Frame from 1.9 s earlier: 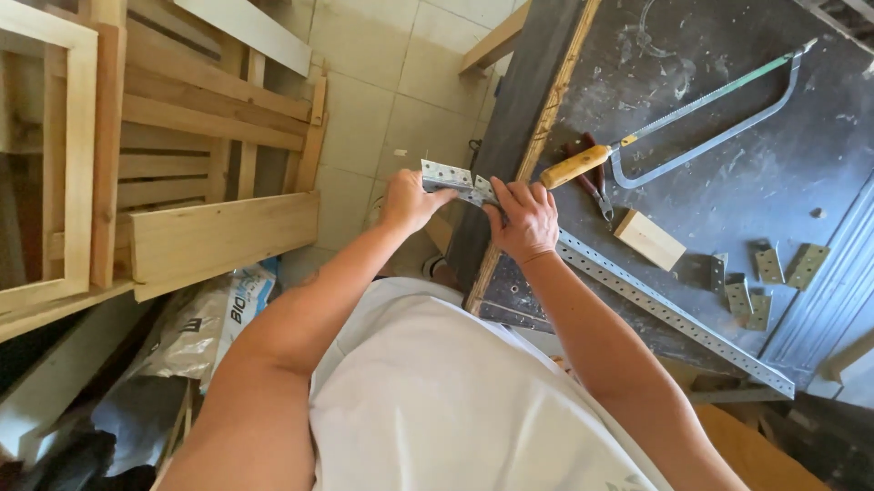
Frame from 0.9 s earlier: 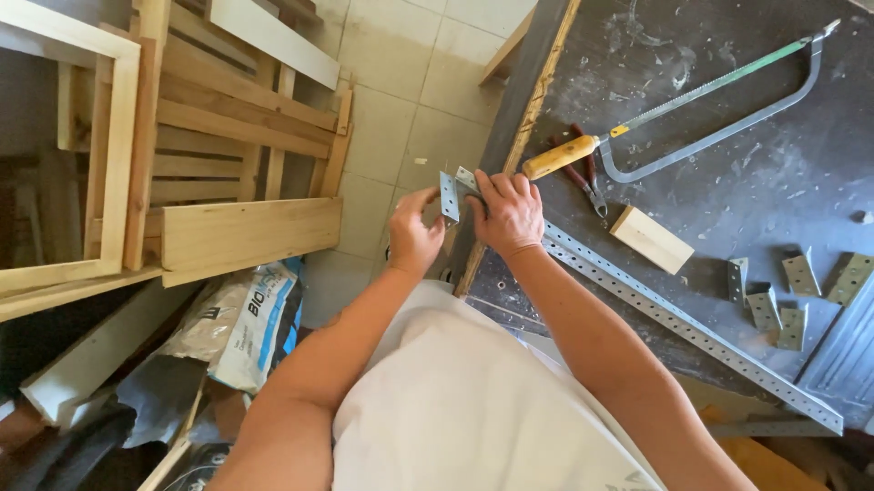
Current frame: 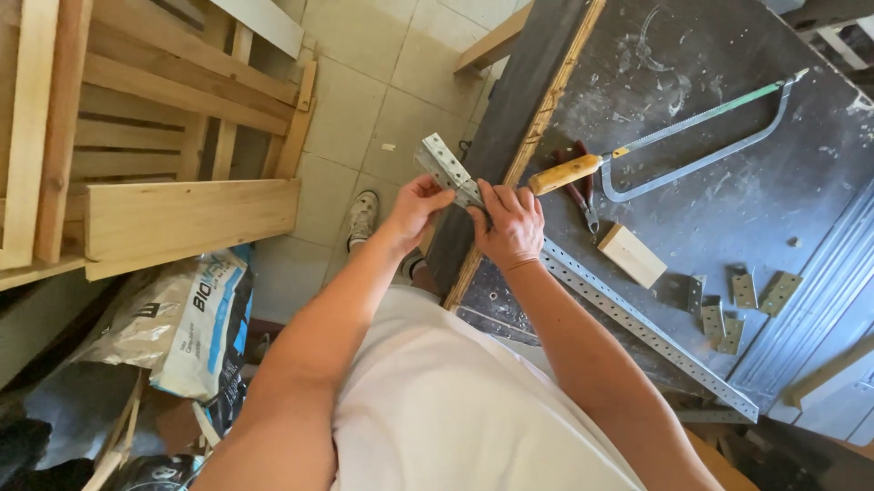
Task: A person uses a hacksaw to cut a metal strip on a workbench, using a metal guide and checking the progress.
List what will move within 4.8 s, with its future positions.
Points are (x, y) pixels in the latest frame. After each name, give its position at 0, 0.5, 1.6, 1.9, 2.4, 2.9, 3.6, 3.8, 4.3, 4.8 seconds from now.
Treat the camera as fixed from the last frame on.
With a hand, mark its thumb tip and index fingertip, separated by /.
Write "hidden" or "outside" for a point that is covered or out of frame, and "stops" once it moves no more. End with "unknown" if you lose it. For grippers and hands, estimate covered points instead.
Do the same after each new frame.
long perforated metal angle strip: (608, 297) (608, 301) (601, 299) (601, 299) (590, 296) (584, 295) (584, 297) (583, 294) (584, 295) (599, 305)
red-handled pliers: (583, 199) (583, 199) (603, 247) (514, 310) (411, 253) (415, 241) (418, 237) (419, 236) (420, 229) (425, 227)
short perforated metal angle piece: (440, 158) (432, 164) (434, 177) (434, 177) (429, 176) (425, 176) (426, 176) (426, 175) (427, 177) (432, 185)
left hand: (462, 191)/(456, 181) (444, 192)/(437, 197) (492, 306)/(494, 289) (504, 330)/(480, 316) (419, 269)/(407, 286) (429, 251)/(419, 267) (434, 247)/(408, 263) (431, 244)/(401, 264) (428, 238)/(405, 232) (426, 242)/(408, 245)
right hand: (470, 206)/(481, 183) (469, 206)/(482, 183) (630, 277)/(632, 275) (553, 308)/(548, 299) (470, 237)/(487, 198) (470, 228)/(484, 198) stops

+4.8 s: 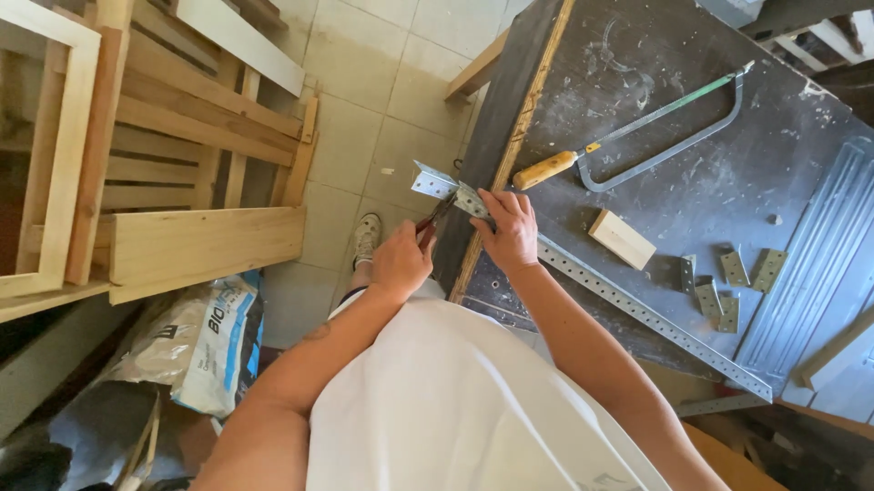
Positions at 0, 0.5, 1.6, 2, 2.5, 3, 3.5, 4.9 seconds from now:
long perforated metal angle strip: (598, 284) (605, 285) (648, 285) (662, 304) (668, 292) (666, 278) (667, 292) (667, 301)
red-handled pliers: (430, 222) (429, 214) (462, 196) (486, 244) (471, 206) (499, 262) (512, 249) (512, 249)
short perforated metal angle piece: (434, 181) (435, 167) (482, 145) (518, 179) (497, 152) (497, 125) (480, 142) (510, 131)
left hand: (432, 237)/(415, 243) (432, 228)/(419, 229) (445, 225)/(438, 216) (456, 289)/(472, 281) (455, 245)/(448, 232) (483, 278)/(484, 253) (542, 235)/(521, 188) (498, 133)/(500, 147)
right hand: (470, 219)/(481, 193) (476, 213)/(484, 185) (505, 190)/(522, 157) (520, 234)/(530, 198) (525, 202)/(545, 167) (537, 191)/(555, 154) (521, 206)/(542, 170) (530, 199)/(541, 178)

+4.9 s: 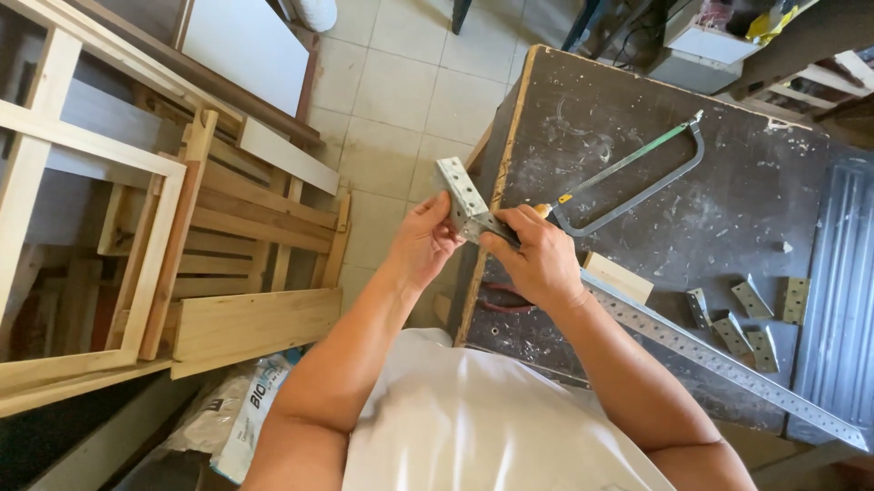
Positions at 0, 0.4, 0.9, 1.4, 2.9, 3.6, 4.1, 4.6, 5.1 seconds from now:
long perforated metal angle strip: (662, 331) (662, 330) (667, 334) (658, 326) (609, 336) (609, 336) (619, 346) (618, 345) (611, 335)
short perforated metal angle piece: (460, 188) (487, 245) (464, 198) (436, 209) (423, 258) (666, 274) (705, 277) stops
left hand: (451, 191)/(456, 202) (475, 255)/(482, 238) (453, 197)/(456, 208) (442, 227)/(433, 224) (427, 259)/(423, 263) (543, 334)/(538, 327) (536, 326)/(525, 339) (472, 339)/(464, 331) (512, 304)/(513, 297)
right hand: (481, 238)/(492, 222) (481, 233)/(493, 219) (475, 242)/(487, 225) (480, 234)/(492, 219) (453, 261)/(443, 231) (671, 287)/(695, 273) (599, 317)/(612, 307) (602, 329)/(610, 310) (573, 318)/(588, 291)

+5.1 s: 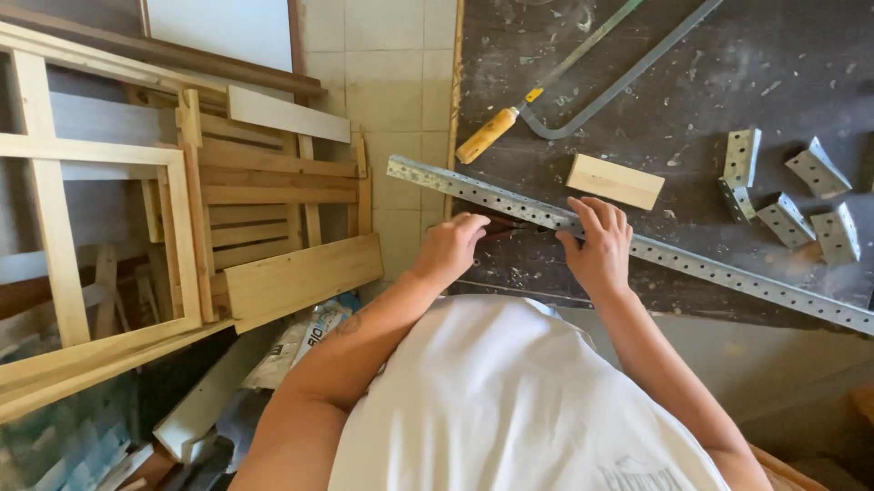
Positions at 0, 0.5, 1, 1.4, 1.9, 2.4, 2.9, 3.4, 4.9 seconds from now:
long perforated metal angle strip: (631, 244) (640, 242) (647, 246) (643, 242) (648, 238) (648, 238) hidden hidden hidden
left hand: (488, 232)/(489, 224) (445, 241)/(432, 243) (413, 208)/(393, 189) (352, 201)/(408, 204) (311, 241)/(387, 255) (52, 246)/(160, 221) outside outside outside
right hand: (560, 237)/(571, 203) (524, 226)/(530, 206) (553, 236)/(557, 215) (540, 227)/(540, 222) (313, 265)/(326, 187) (155, 233)/(160, 233) outside/(152, 5) outside outside

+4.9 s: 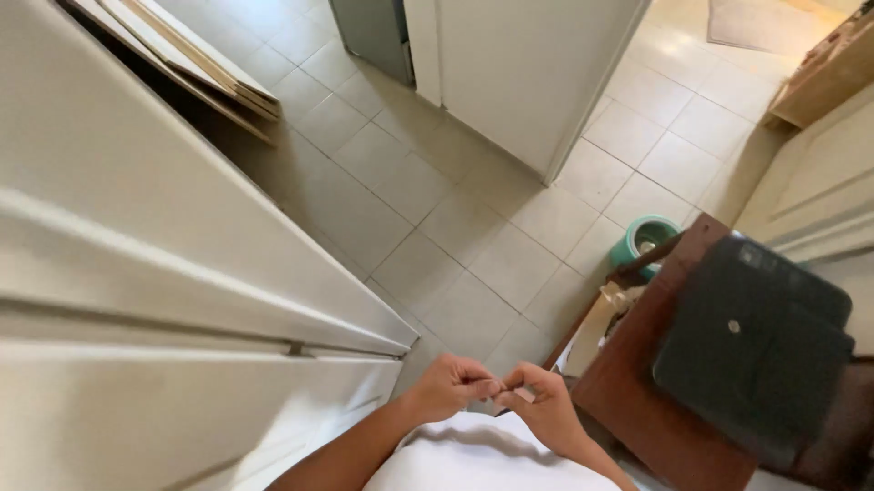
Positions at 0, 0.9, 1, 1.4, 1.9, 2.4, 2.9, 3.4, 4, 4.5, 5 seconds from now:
left hand: (496, 386)/(498, 393) (466, 82)/(470, 90) (456, 67)/(462, 77) outside outside outside/(365, 2) (345, 5)/outside outside (406, 12)/(400, 7) (539, 123)/(529, 124) (640, 268)/(603, 279)
right hand: (497, 395)/(505, 401) (474, 100)/(474, 102) (465, 80)/(464, 84) (393, 1)/outside outside (368, 9)/(372, 3) (369, 7)/(363, 0) (368, 7)/outside (412, 11)/(393, 27) (518, 141)/(511, 134) (604, 285)/(595, 277)

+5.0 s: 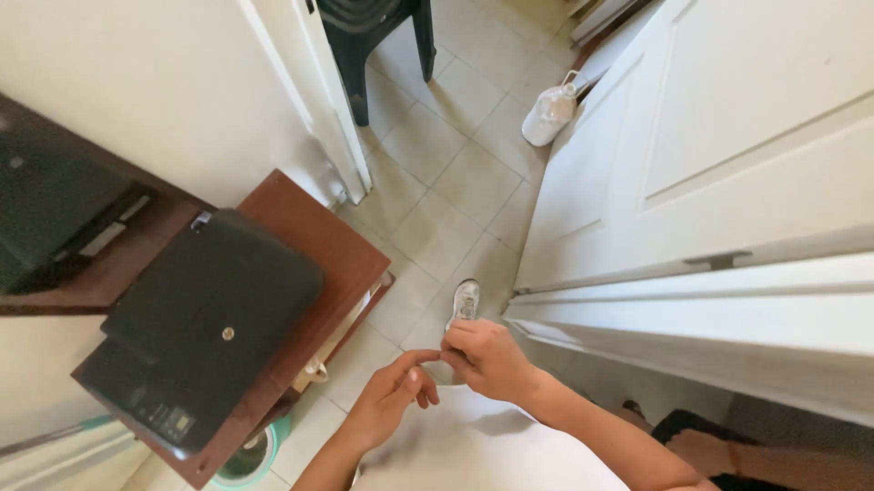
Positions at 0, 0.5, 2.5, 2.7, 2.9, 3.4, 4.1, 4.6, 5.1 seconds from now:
left hand: (419, 369)/(442, 359) (449, 93)/(468, 103) unknown
right hand: (447, 350)/(456, 360) (468, 94)/(471, 98) outside outside outside outside outside outside outside

